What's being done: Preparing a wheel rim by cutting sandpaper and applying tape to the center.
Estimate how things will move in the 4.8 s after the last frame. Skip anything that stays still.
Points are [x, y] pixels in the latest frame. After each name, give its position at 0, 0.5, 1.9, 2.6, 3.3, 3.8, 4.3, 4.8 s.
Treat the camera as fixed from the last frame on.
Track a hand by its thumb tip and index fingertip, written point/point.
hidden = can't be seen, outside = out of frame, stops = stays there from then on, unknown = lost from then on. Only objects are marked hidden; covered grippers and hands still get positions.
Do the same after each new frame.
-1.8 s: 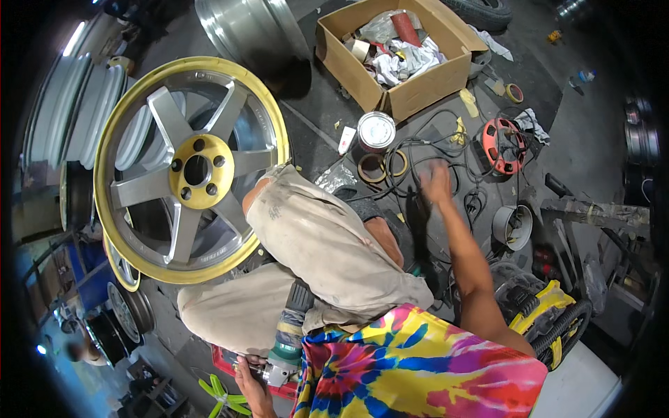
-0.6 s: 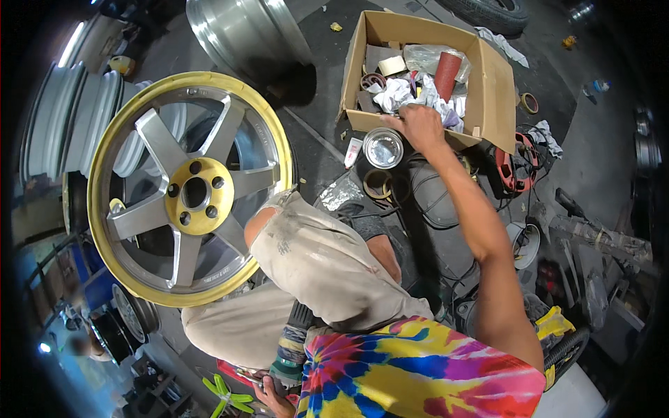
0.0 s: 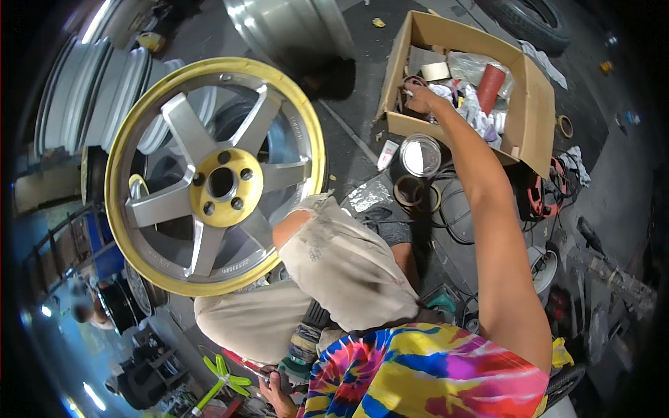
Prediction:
reddish-brown sandpaper strip: hidden [444, 87] [336, 298] [341, 285] [334, 285] [351, 277] [228, 197] [83, 140]
left hand: [265, 374]/[263, 366] [162, 367]/[169, 362] [319, 309]/[311, 295] [327, 286]/[316, 287] [318, 294]/[303, 292] [333, 295]/[315, 288] [209, 241]/[210, 235] [82, 151]/[82, 160]
right hand: [407, 102]/[400, 86] [454, 91]/[451, 85] [350, 307]/[346, 289] [359, 299]/[358, 283] [375, 266]/[379, 253] [384, 247]/[379, 244] [406, 230]/[404, 225] [408, 229]/[408, 224]

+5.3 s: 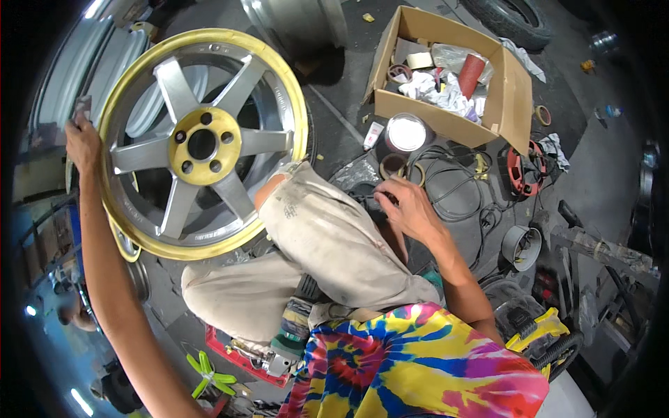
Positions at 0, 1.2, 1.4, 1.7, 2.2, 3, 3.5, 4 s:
reddish-brown sandpaper strip: [83, 109] [86, 112] [96, 97] [85, 114] [87, 112] [104, 86] [87, 90] [182, 146]
large gray metal scissors: hidden hidden hidden hidden hidden hidden [448, 89] [377, 216]
left hand: [80, 113]/[76, 122] [82, 119]/[78, 127] [83, 115]/[81, 123] [78, 123]/[76, 129] [81, 122]/[78, 127] [97, 92]/[96, 96] [88, 93]/[86, 99] [176, 168]/[172, 149]
right hand: [381, 196]/[382, 192] [395, 72]/[397, 68] [401, 73]/[402, 71] [412, 69]/[416, 66] [424, 91]/[422, 76] [460, 89]/[461, 78] [441, 106]/[452, 80] [370, 237]/[384, 219]

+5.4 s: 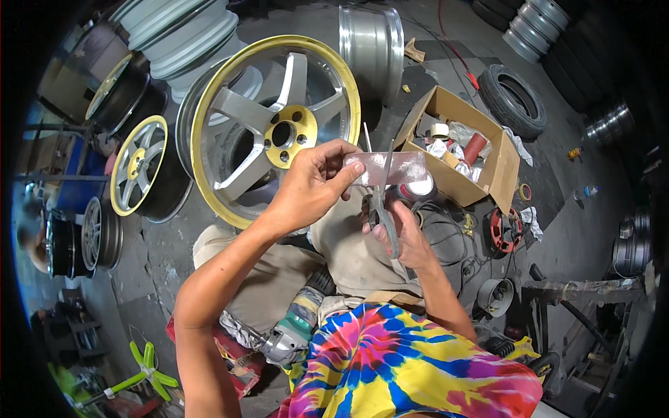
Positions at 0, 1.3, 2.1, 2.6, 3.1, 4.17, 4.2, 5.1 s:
reddish-brown sandpaper strip: [385, 168] [378, 170] [393, 183] [394, 193] [394, 199] [400, 196] [400, 196] [402, 215]
large gray metal scissors: [380, 199] [386, 202] [390, 207] [385, 217] [386, 220] [392, 215] [390, 215] [396, 226]
left hand: [364, 168]/[366, 164] [384, 176]/[380, 176] [388, 187]/[383, 187] [387, 196]/[382, 196] [382, 201]/[377, 201] [391, 190]/[382, 200] [390, 191]/[381, 201] [397, 211]/[387, 221]
right hand: [366, 234]/[367, 208] [374, 230]/[377, 214] [375, 243]/[370, 209] [369, 247]/[371, 215] [371, 246]/[370, 219] [376, 239]/[375, 210] [373, 240]/[373, 212] [372, 251]/[372, 222]

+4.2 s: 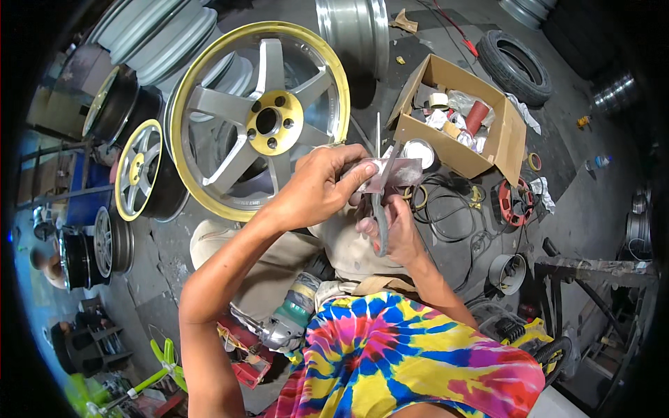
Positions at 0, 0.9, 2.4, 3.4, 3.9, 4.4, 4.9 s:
reddish-brown sandpaper strip: [385, 173] [388, 194] [386, 201] [375, 212] [253, 182] [271, 172] [292, 180]
large gray metal scissors: [378, 194] [386, 205] [392, 209] [392, 217] [436, 209] [449, 188] [446, 192]
left hand: [372, 169]/[365, 180] [381, 190]/[374, 201] [389, 202]/[381, 218] [383, 211]/[370, 223] [272, 183]/[271, 189] [269, 181]/[272, 172] [292, 181]/[284, 186]
right hand: [359, 223]/[362, 193] [360, 234]/[362, 202] [368, 235]/[364, 199] [365, 250]/[363, 214] [418, 219]/[420, 230] [435, 200]/[449, 209] [439, 207]/[450, 214]

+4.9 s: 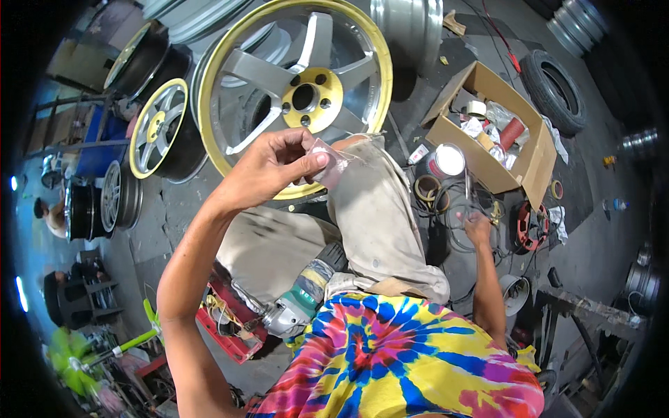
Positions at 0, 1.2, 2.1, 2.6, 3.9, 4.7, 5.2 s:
reddish-brown sandpaper strip: [328, 163] [376, 137] [379, 133] [316, 93] [359, 165] [356, 222] [366, 206]
large gray metal scissors: [468, 201] [416, 214] [408, 198] [426, 210] [454, 235] hidden hidden
left hand: [329, 164]/[319, 168] [381, 148]/[375, 144] [372, 144]/[376, 132] [312, 112]/[313, 102] [364, 180]/[351, 175] [340, 218]/[353, 220] [357, 224]/[354, 212]
right hand: [458, 215]/[468, 224] [402, 249]/[423, 228] [394, 233]/[395, 228] [401, 234]/[402, 240] [459, 221]/[462, 218] [370, 231]/[358, 205] [366, 222]/[359, 192]

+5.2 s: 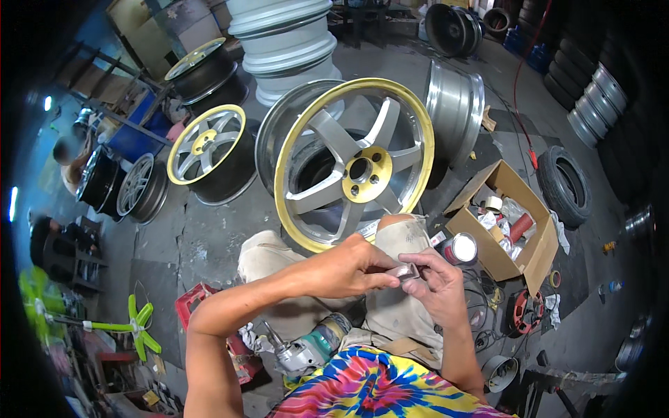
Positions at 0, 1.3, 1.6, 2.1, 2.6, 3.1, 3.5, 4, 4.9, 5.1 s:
reddish-brown sandpaper strip: [405, 273] [417, 258] [424, 255] [419, 251] [411, 249] [409, 262] [412, 263] [411, 263] [407, 267] [404, 256]
left hand: [397, 285]/[393, 276] [405, 266]/[402, 267] [415, 266]/[410, 267] [414, 268]/[407, 267] [406, 259]/[403, 251] [413, 274]/[409, 273] [408, 274]/[408, 275] [407, 280]/[403, 279] [404, 277]/[393, 278] [400, 269]/[393, 267]
right hand: [402, 286]/[401, 261] [411, 259]/[414, 250] [412, 265]/[418, 241] [416, 255]/[423, 245] [405, 250]/[416, 235] [409, 261]/[414, 254] [408, 265]/[407, 250] [400, 269]/[404, 251] [398, 273]/[402, 260] [401, 263]/[403, 253]

